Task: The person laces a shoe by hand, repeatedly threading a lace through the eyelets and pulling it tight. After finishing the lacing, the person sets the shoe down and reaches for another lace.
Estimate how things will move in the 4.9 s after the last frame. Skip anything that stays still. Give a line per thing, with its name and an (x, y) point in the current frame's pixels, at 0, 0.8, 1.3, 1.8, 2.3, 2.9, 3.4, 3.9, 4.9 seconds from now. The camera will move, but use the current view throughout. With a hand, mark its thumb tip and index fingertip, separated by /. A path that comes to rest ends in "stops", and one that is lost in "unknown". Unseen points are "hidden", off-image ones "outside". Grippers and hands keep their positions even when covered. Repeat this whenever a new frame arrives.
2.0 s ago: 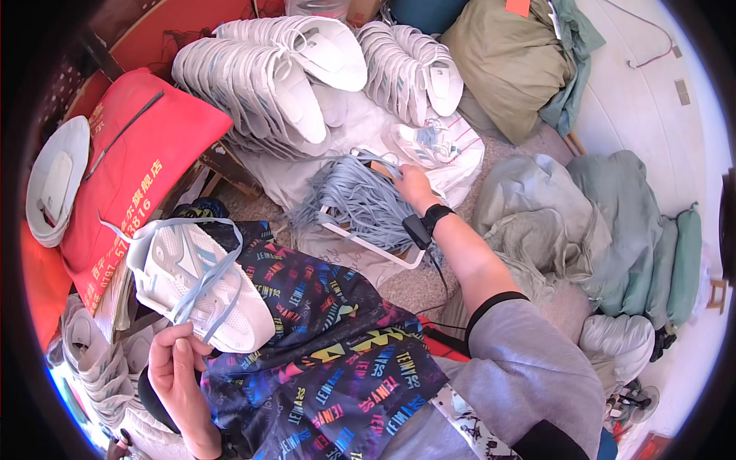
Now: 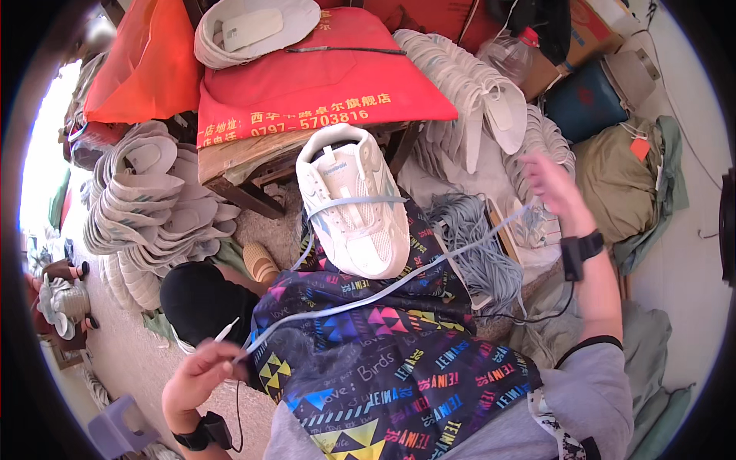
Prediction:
light blue shoelace: (379, 294) (374, 300) (376, 300) (374, 303) (376, 303) (335, 225) (350, 243) (343, 240) (364, 222)
left hand: (232, 362)/(243, 355) (350, 219)/(343, 213) (329, 259)/(323, 256) (340, 233)/(345, 217) (348, 232)/(346, 220) (155, 277)/(157, 261) (129, 386)/(134, 387) (130, 371)/(135, 370) (337, 229)/(336, 240)
right hand: (539, 149)/(528, 159) (372, 212)/(368, 210) (384, 203)/(386, 196) (374, 216)/(379, 208) (367, 224)/(374, 213) (425, 221)/(424, 222) (520, 209)/(524, 208) (620, 200)/(618, 197) (389, 217)/(394, 218)

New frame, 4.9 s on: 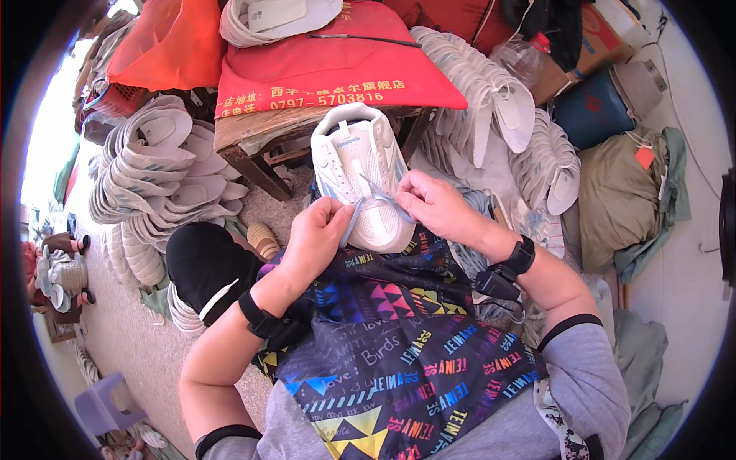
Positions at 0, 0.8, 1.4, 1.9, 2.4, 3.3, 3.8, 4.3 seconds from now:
light blue shoelace: (373, 200) (374, 200) (366, 207) (369, 203) (353, 211) (387, 196) (389, 195) (357, 195)
left hand: (345, 206)/(343, 217) (347, 208)/(340, 205) (336, 219)/(343, 203) (343, 206)/(345, 198) (342, 200)/(339, 195) (377, 164)/(375, 159) (382, 185)/(377, 177) (376, 163)/(376, 158)
right hand: (398, 196)/(402, 198) (401, 186)/(404, 189) (392, 200)/(400, 214) (383, 196)/(392, 206) (386, 192)/(395, 194) (409, 199)/(391, 182) (404, 199)/(401, 180) (395, 191)/(400, 178)

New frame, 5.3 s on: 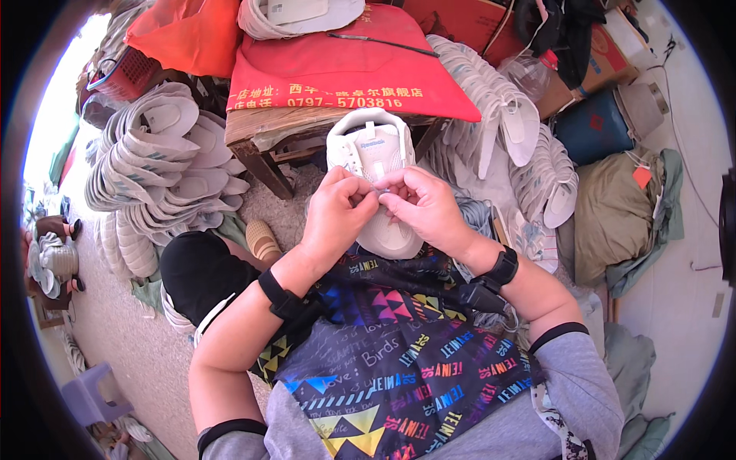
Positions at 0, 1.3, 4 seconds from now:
light blue shoelace: (381, 195) (384, 147) (295, 156)
left hand: (372, 197)/(370, 194) outside (82, 99)/(91, 81)
right hand: (384, 198)/(380, 188) (359, 112)/(358, 119) (362, 195)/(357, 178)

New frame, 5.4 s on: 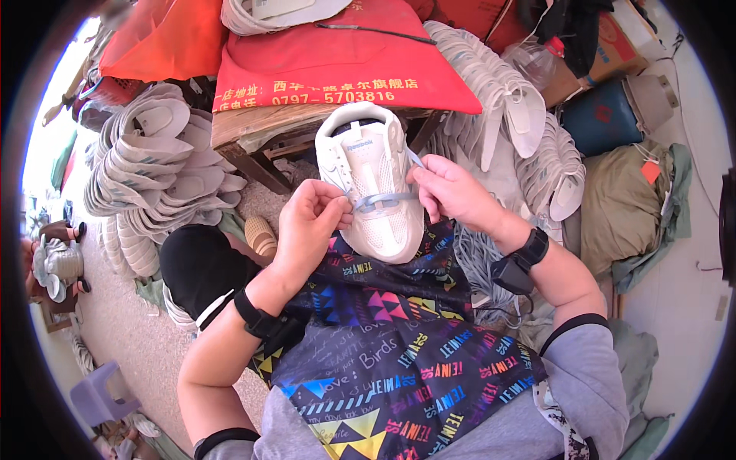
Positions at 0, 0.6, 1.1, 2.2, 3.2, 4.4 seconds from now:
white sneaker upper: (370, 184) (370, 182) (368, 183) (371, 185) (379, 232) (371, 184)
light blue shoelace: (381, 200) (384, 199) (378, 202) (386, 196) (454, 132) (404, 131)
left hand: (343, 198)/(339, 195) (351, 203)/(352, 185) (343, 208)/(339, 199) (377, 160)/(377, 154) (425, 129)/(442, 130) (420, 236)/(424, 252)
right hand: (417, 177)/(410, 188) (419, 179)/(416, 187) (403, 195)/(412, 203) (413, 192)/(400, 175) (359, 163)/(348, 150) outside

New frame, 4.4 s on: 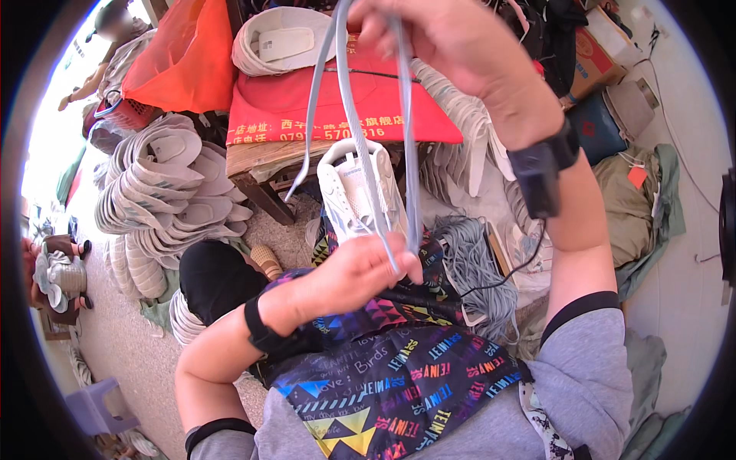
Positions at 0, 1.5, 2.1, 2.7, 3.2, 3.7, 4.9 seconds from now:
light blue shoelace: (385, 161) (350, 199) (349, 204) (349, 208) (354, 197) (333, 178) (363, 220)
left hand: (406, 249)/(412, 265) (348, 231)/(348, 221) (339, 234)/(332, 227) (342, 242)/(334, 237) (308, 126)/(304, 180) (235, 150)/(257, 148) (306, 207)/(316, 209)
right hand: outside/(366, 24) (397, 227)/(394, 217) (394, 229)/(391, 218) (394, 231)/(394, 220) (396, 284)/(378, 267) (360, 181)/(348, 173) (415, 178)/(405, 170)

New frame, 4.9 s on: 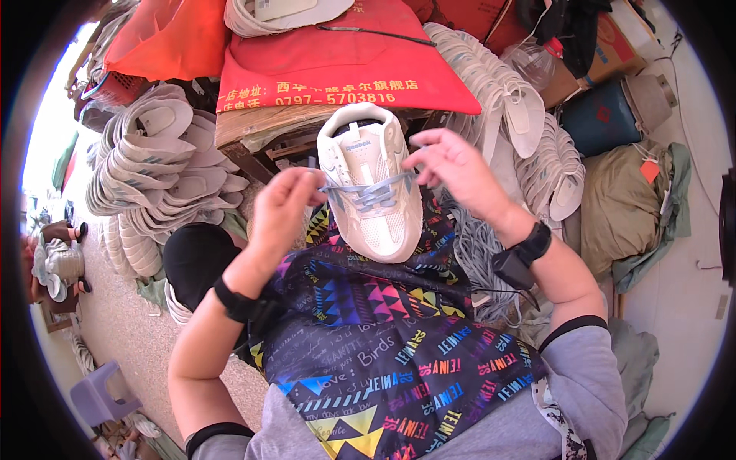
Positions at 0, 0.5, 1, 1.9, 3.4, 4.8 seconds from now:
light blue shoelace: (370, 192) (375, 195) (373, 197) (373, 197) hidden (363, 100)
left hand: (307, 177)/(318, 178) (344, 195)/(350, 212) (344, 192)/(336, 198) (340, 196)/(344, 174) (423, 211)/(430, 243) (270, 104)/(324, 194)
right hand: (430, 150)/(419, 140) (413, 173)/(407, 176) (400, 185)/(398, 170) (399, 175)/(392, 164) unknown

